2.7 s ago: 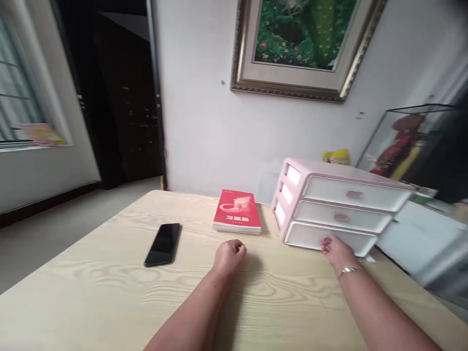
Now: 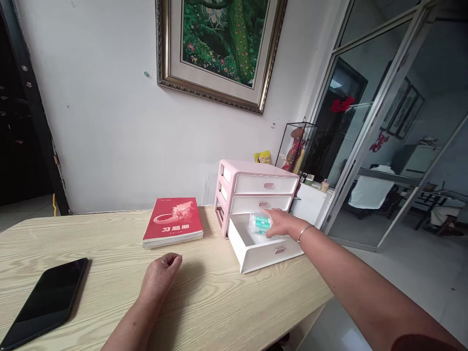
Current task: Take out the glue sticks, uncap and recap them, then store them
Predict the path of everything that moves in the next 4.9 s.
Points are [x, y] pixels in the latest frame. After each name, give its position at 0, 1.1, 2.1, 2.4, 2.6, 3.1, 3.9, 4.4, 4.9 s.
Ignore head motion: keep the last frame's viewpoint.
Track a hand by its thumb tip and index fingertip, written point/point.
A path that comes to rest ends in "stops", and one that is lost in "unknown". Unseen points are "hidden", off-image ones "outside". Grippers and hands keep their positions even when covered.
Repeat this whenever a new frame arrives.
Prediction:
white drawer with pink handle: [272, 251] [259, 230] [258, 224] stops
clear plastic case: [260, 223] [266, 238] [239, 277] [238, 275] [237, 274] [233, 270] [233, 264] [238, 264] [237, 272]
left hand: [181, 256]/[180, 266] [183, 257]/[182, 266] [236, 302]/[234, 261] [235, 293]/[235, 264] [235, 293]/[234, 270] [231, 290]/[236, 276] [239, 286]/[239, 267] [229, 295]/[228, 257] [232, 302]/[229, 269]
right hand: [269, 237]/[260, 211] [268, 251]/[268, 233] [247, 293]/[239, 255] [248, 285]/[243, 263] [249, 286]/[242, 268] [247, 290]/[239, 270] [246, 278]/[235, 266] [228, 284]/[227, 273] [227, 290]/[225, 278]

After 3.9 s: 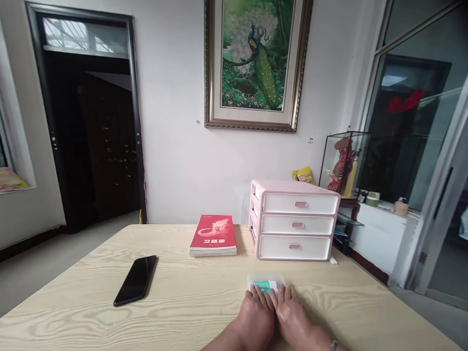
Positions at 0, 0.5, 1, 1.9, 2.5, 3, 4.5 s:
clear plastic case: [265, 288] [270, 288] [268, 295] [267, 296] [273, 299] [269, 304] [277, 309]
left hand: [271, 312]/[271, 292] [260, 319]/[260, 277] [261, 324]/[259, 289] [264, 320]/[261, 292] [269, 312]/[267, 288] [257, 273]/[258, 276] [264, 277]/[265, 279]
right hand: [281, 308]/[268, 291] [259, 308]/[258, 294] [257, 312]/[255, 298] [264, 321]/[253, 299] [280, 314]/[282, 279] [298, 317]/[295, 300] [285, 316]/[283, 287]

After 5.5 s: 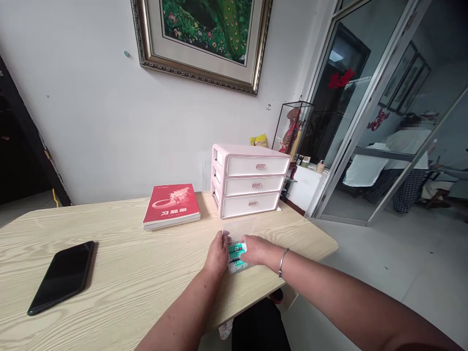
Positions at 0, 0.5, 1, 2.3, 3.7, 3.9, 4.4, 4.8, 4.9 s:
clear plastic case: [238, 254] [238, 255] [240, 257] hidden [255, 238] stops
green and white glue stick: [236, 248] [236, 248] hidden [231, 254] [195, 243] [187, 247] [181, 249] [179, 247] [179, 246]
green and white glue stick: [235, 255] [235, 255] hidden [235, 261] [194, 249] [191, 251] [184, 254] stops
green and white glue stick: [239, 263] [239, 263] [239, 263] hidden [247, 231] [210, 261] [197, 274] [196, 266] [196, 266]
white glue stick cap: hidden hidden hidden hidden [201, 236] [194, 241] [188, 246] stops
left hand: [228, 233]/[230, 236] [227, 233]/[229, 235] [228, 234]/[230, 236] [234, 266]/[237, 234] [195, 256]/[199, 247] [179, 257]/[190, 243] [187, 257]/[187, 240] [181, 244]/[182, 242] [185, 245]/[184, 241]

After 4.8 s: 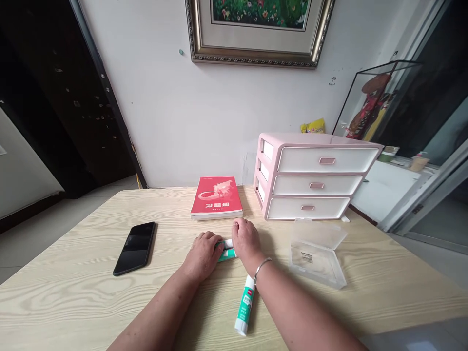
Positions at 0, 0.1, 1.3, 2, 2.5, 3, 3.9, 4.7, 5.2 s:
green and white glue stick: [222, 245] [222, 244] [221, 234] [232, 244] [215, 234] [214, 227] stops
green and white glue stick: [227, 254] [229, 254] [225, 250] [225, 250] [225, 250] [225, 250] [228, 246] [234, 246] [223, 238]
white glue stick cap: [229, 243] [229, 242] [227, 232] [244, 228] [258, 224] [256, 227] hidden hidden hidden
white glue stick cap: hidden hidden [235, 242] [235, 242] [235, 242] [235, 242] [235, 242] [242, 239] [249, 242]
left hand: [224, 243]/[224, 239] [227, 246]/[226, 239] [218, 240]/[220, 236] [240, 246]/[233, 256] [220, 231]/[221, 243] [215, 229]/[216, 222] [233, 247]/[228, 248] [237, 235]/[235, 251] [224, 240]/[224, 235]
right hand: [237, 223]/[234, 226] [239, 221]/[236, 224] [235, 229]/[233, 233] [239, 232]/[231, 233] [261, 216]/[254, 215] [256, 230]/[254, 225] [241, 226]/[241, 236] [249, 225]/[242, 227] [250, 231]/[248, 228]

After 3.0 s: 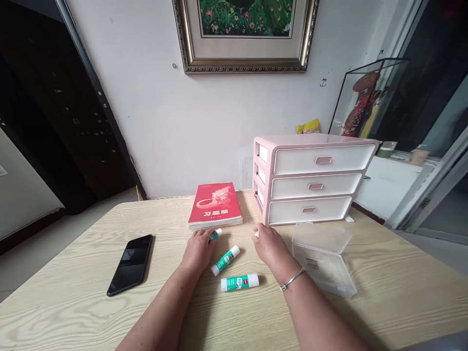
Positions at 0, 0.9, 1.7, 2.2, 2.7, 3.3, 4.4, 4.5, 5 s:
green and white glue stick: [225, 260] [229, 256] [233, 256] [222, 247] [218, 239] stops
green and white glue stick: [240, 282] [240, 282] [240, 282] [240, 282] [240, 282] [242, 282] [232, 268] [232, 269] [224, 252]
white glue stick cap: [235, 251] [236, 251] [241, 247] [250, 250] [257, 252] hidden hidden hidden [257, 253]
white glue stick cap: [253, 280] [253, 280] [253, 280] [253, 280] [253, 280] [246, 274] hidden hidden hidden
left hand: [214, 238]/[215, 231] [233, 256]/[228, 258] [235, 244]/[234, 262] [224, 249]/[223, 244] [218, 246]/[217, 232] [237, 268]/[236, 256] [238, 254]/[234, 271] [237, 255]/[238, 273] [225, 256]/[225, 253]
right hand: [257, 237]/[254, 231] [241, 234]/[241, 244] [248, 232]/[241, 234] [250, 238]/[248, 235] [262, 252]/[254, 248] [251, 246]/[252, 252] [241, 242]/[233, 244] [242, 242]/[235, 244] [256, 232]/[252, 228]

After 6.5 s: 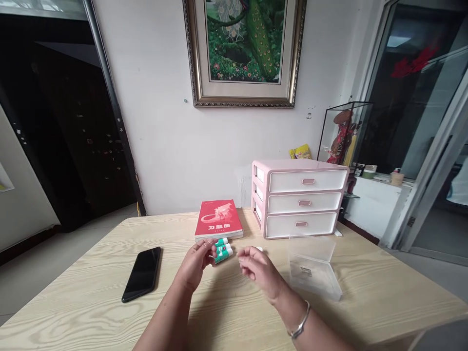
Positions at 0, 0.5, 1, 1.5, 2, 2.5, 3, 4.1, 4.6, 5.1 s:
left hand: [213, 239]/[218, 244] [166, 210]/[182, 253] [175, 212]/[188, 250] [184, 211]/[189, 250] [180, 212]/[188, 252] [179, 211]/[187, 250] [175, 212]/[185, 251] [222, 230]/[212, 246] [230, 264]/[228, 255] [227, 259]/[228, 251]
right hand: [241, 255]/[239, 257] [253, 201]/[249, 236] [244, 206]/[242, 243] [245, 205]/[244, 240] [247, 206]/[244, 241] [248, 206]/[245, 240] [251, 202]/[247, 239] [239, 217]/[245, 231] [262, 273]/[260, 265] [252, 267]/[246, 259]

